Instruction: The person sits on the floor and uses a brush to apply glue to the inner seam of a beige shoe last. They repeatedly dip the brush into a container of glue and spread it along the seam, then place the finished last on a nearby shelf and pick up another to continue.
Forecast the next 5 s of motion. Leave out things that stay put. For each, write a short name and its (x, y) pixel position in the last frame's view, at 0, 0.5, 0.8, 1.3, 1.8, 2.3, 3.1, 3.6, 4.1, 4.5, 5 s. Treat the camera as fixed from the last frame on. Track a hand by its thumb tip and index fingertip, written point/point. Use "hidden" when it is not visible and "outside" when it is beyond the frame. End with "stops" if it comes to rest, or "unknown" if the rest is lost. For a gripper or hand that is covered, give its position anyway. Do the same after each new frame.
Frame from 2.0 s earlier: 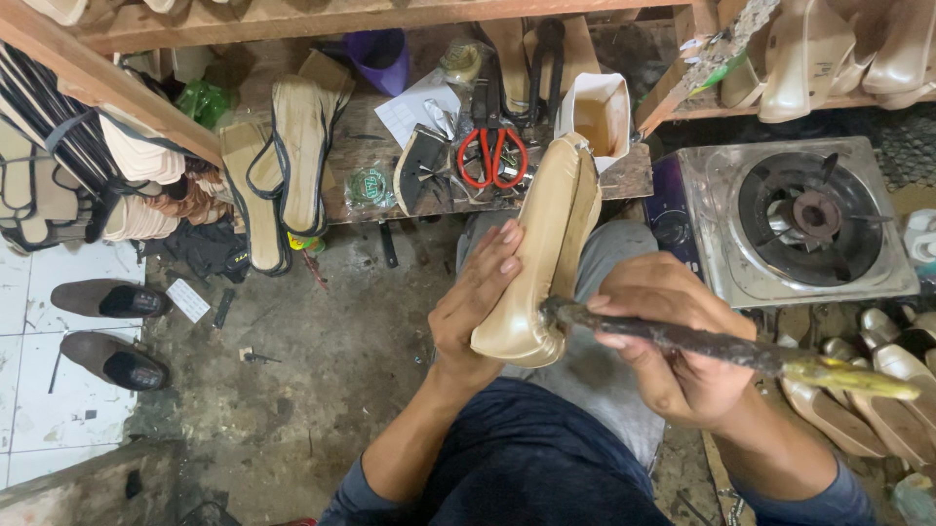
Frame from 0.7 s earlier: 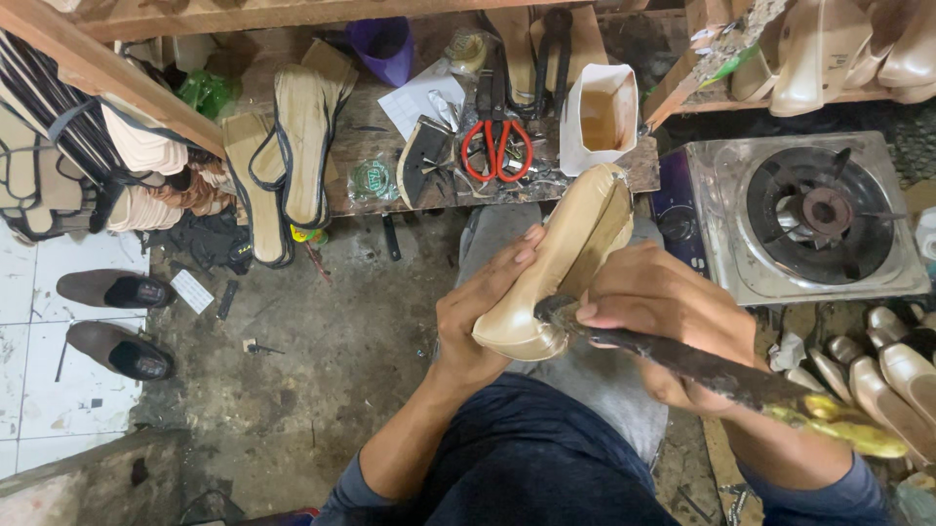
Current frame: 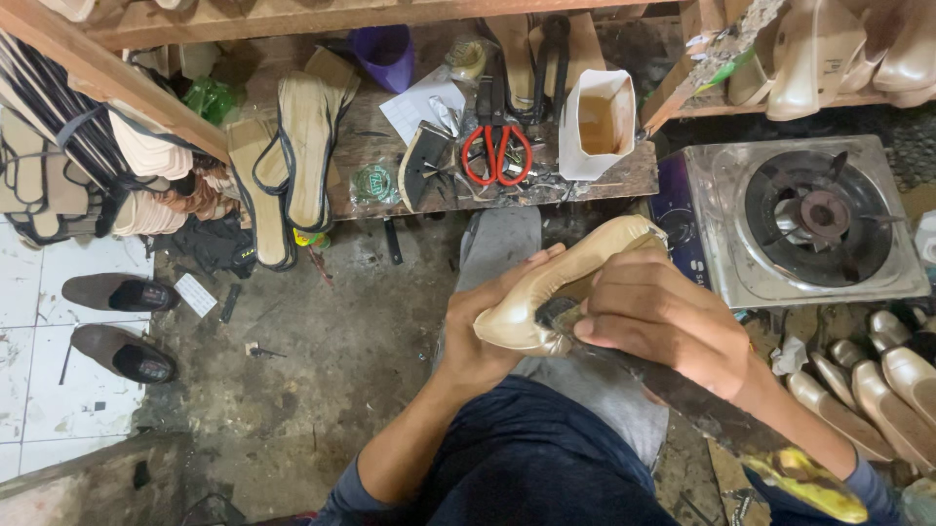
glue brush with yellow-tipped handle: (702, 409) (692, 402) (681, 404) (725, 111) (620, 93) (705, 303) (694, 321) (651, 363) (639, 364) (619, 379) (620, 371)
beige shoe on a last: (570, 278) (567, 280) (564, 283) (527, 286) (502, 311) (532, 310) (530, 325) (531, 329) (533, 333) (537, 346) (539, 349)
left hand: (561, 333)/(546, 257) (560, 345)/(541, 253) (566, 350)/(546, 252) (474, 293)/(483, 241) (442, 265)/(486, 232) (479, 282)/(501, 226) (490, 294)/(502, 236) (490, 288)/(499, 235) (494, 289)/(508, 240) (492, 286)/(513, 246) (501, 283)/(523, 249)
right hand: (635, 400)/(595, 319) (588, 350)/(582, 303) (600, 360)/(584, 310) (635, 147)/(642, 131) (606, 132)/(625, 115) (601, 261)/(631, 238) (590, 280)/(610, 259) (574, 292)/(583, 270) (571, 298)/(585, 264) (577, 321)/(571, 281) (580, 312)/(578, 267)

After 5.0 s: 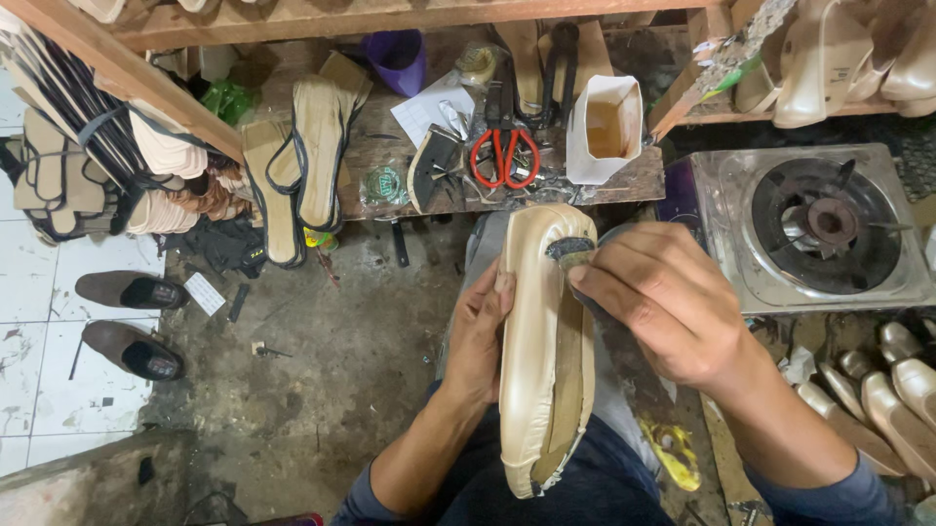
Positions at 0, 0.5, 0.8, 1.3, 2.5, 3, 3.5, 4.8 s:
glue brush with yellow-tipped handle: (626, 365) (633, 367) (623, 372) (630, 361) (718, 141) (638, 97) (664, 273) (621, 354)
beige shoe on a last: (546, 348) (542, 346) (540, 344) (547, 346) (535, 324) (501, 303) (530, 299) (526, 298)
left hand: (508, 282)/(530, 249) (506, 282)/(529, 248) (504, 273)/(529, 244) (509, 275)/(531, 243) (479, 268)/(519, 253) (461, 259)/(495, 229) (499, 260)/(507, 216) (484, 266)/(502, 219)
right hand: (587, 307)/(586, 262) (587, 312)/(585, 270) (588, 317)/(577, 277) (588, 305)/(582, 262) (648, 155)/(655, 151) (621, 127)/(644, 121) (586, 247)/(598, 216) (567, 336)/(569, 282)

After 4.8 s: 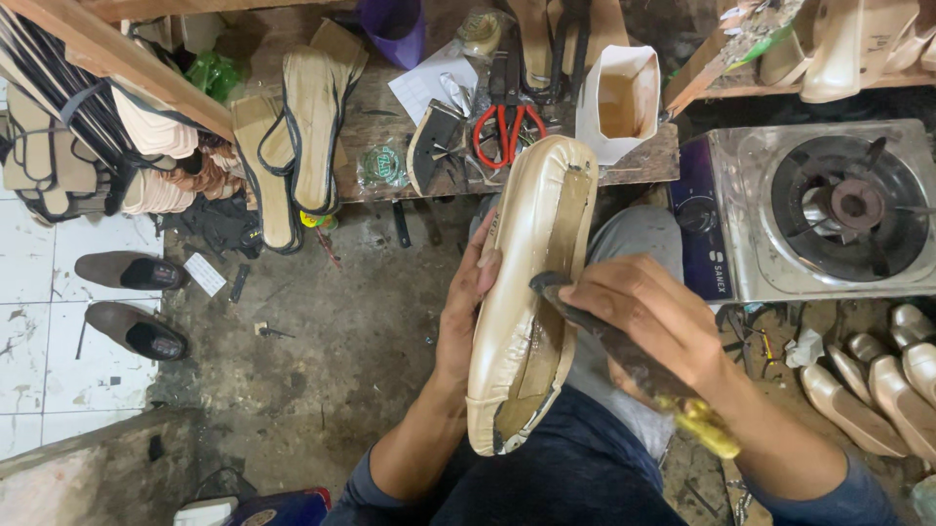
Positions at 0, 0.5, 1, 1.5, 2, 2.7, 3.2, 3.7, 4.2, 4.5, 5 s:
glue brush with yellow-tipped handle: (632, 359) (616, 396) (601, 448) (628, 259) (638, 224) (691, 138) (573, 355) (559, 327) (700, 216) (759, 177) (782, 143)
beige shoe on a last: (531, 292) (526, 282) (529, 270) (531, 277) (531, 285) (536, 300) (507, 255) (506, 270) (568, 246) (683, 282) (689, 287)
left hand: (486, 260)/(506, 206) (479, 249)/(498, 198) (483, 238)/(499, 189) (488, 247)/(497, 193) (493, 256)/(502, 198) (502, 268)/(519, 210) (466, 218)/(523, 211) (468, 229)/(525, 227) (502, 262)/(495, 204) (567, 342)/(562, 265) (601, 397)/(578, 278)
right hand: (574, 338)/(577, 282) (581, 360)/(562, 307) (552, 378)/(545, 345) (577, 322)/(569, 295) (584, 290)/(583, 267) (610, 204)/(616, 184) (529, 327)/(525, 306) (522, 339)/(518, 311) (665, 216)/(681, 172) (754, 199)/(734, 146) (841, 176)/(776, 120)

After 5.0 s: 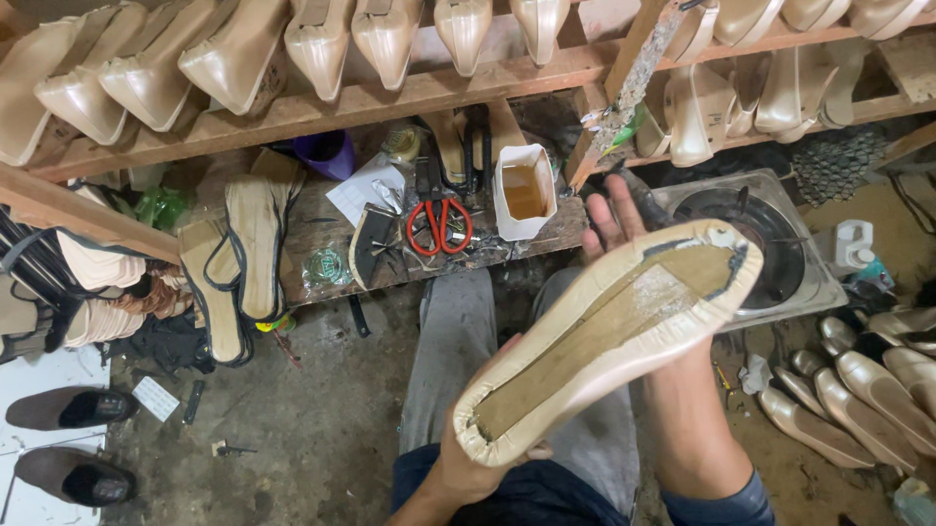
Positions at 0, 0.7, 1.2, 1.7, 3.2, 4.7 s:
glue brush with yellow-tipped handle: (646, 207) (629, 218) (567, 273) (740, 190) (700, 284) (630, 305)
beige shoe on a last: (607, 336) (510, 315) (489, 319) (489, 314) (521, 295) (315, 295)
left hand: (549, 455)/(514, 343) (501, 392)/(468, 325) (485, 390)/(454, 329) (491, 395)/(446, 327) (518, 379)/(470, 315) (377, 360)/(343, 342)
right hand: (694, 228)/(638, 190) (575, 247)/(569, 232) (532, 301)/(521, 286) (664, 206)/(664, 185) (667, 277)/(737, 245) (602, 292)/(604, 274)

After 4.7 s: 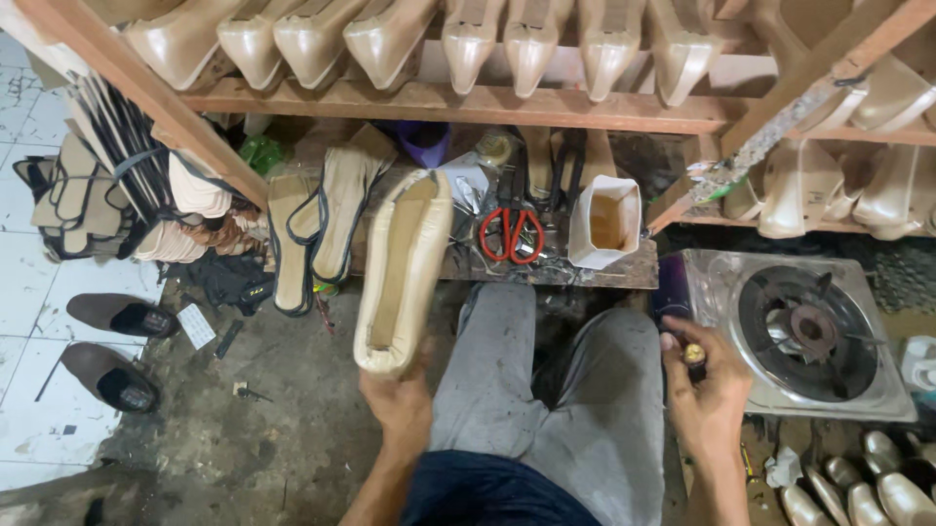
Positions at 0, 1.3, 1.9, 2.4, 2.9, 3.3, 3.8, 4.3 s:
glue brush with yellow-tipped handle: (693, 359) (490, 273) (536, 284) (536, 284) (597, 268) (895, 173) (886, 206) outside
beige shoe on a last: (402, 270) (280, 134) (278, 139) (272, 141) stops
left hand: (426, 346)/(400, 321) (305, 142)/(257, 126) (273, 152)/(244, 129) (282, 151)/(249, 142) (254, 168)/(234, 156) (618, 297)/(630, 264) (700, 332)/(716, 311) (695, 337)/(710, 320)
right hand: (666, 339)/(672, 322) (500, 288)/(471, 232) (536, 301)/(517, 248) (534, 301)/(512, 249) (616, 278)/(609, 229) (860, 169)/(869, 150) (852, 209)/(848, 199) outside

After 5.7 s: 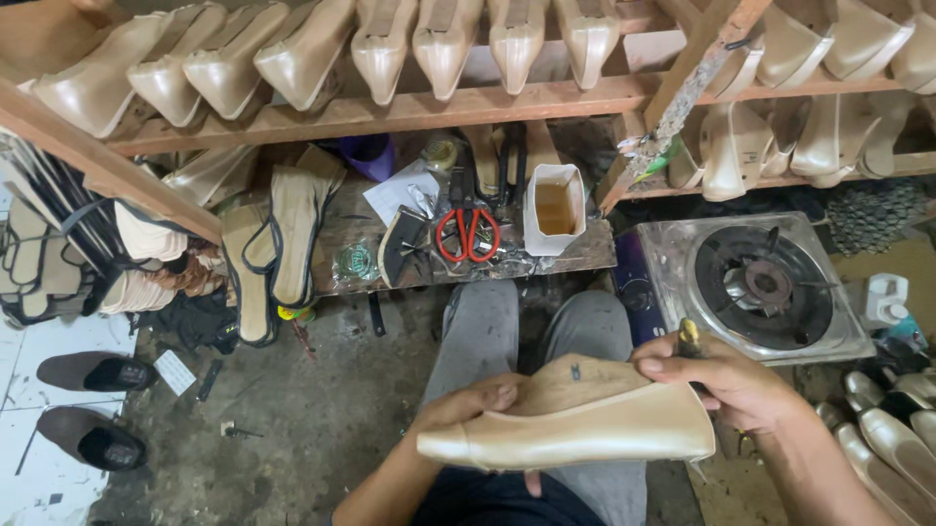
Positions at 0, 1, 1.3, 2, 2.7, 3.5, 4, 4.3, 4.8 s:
glue brush with yellow-tipped handle: (690, 348) (551, 330) (532, 328) (540, 313) (544, 315) (551, 315) stops
beige shoe on a last: (570, 421) (494, 330) (472, 335) (478, 314) (483, 318) (493, 317) stops
left hand: (507, 391)/(541, 400) (240, 213)/(231, 208) (231, 173)/(224, 170) (238, 171)/(215, 155) (246, 161)/(204, 148) (247, 164)/(226, 162) (244, 174)/(236, 167) (253, 169)/(229, 171) (243, 167)/(217, 170)
right hand: (655, 367)/(641, 369) (526, 350)/(499, 304) (509, 350)/(486, 306) (514, 337)/(494, 288) (520, 338)/(497, 288) (527, 331)/(509, 288) stops

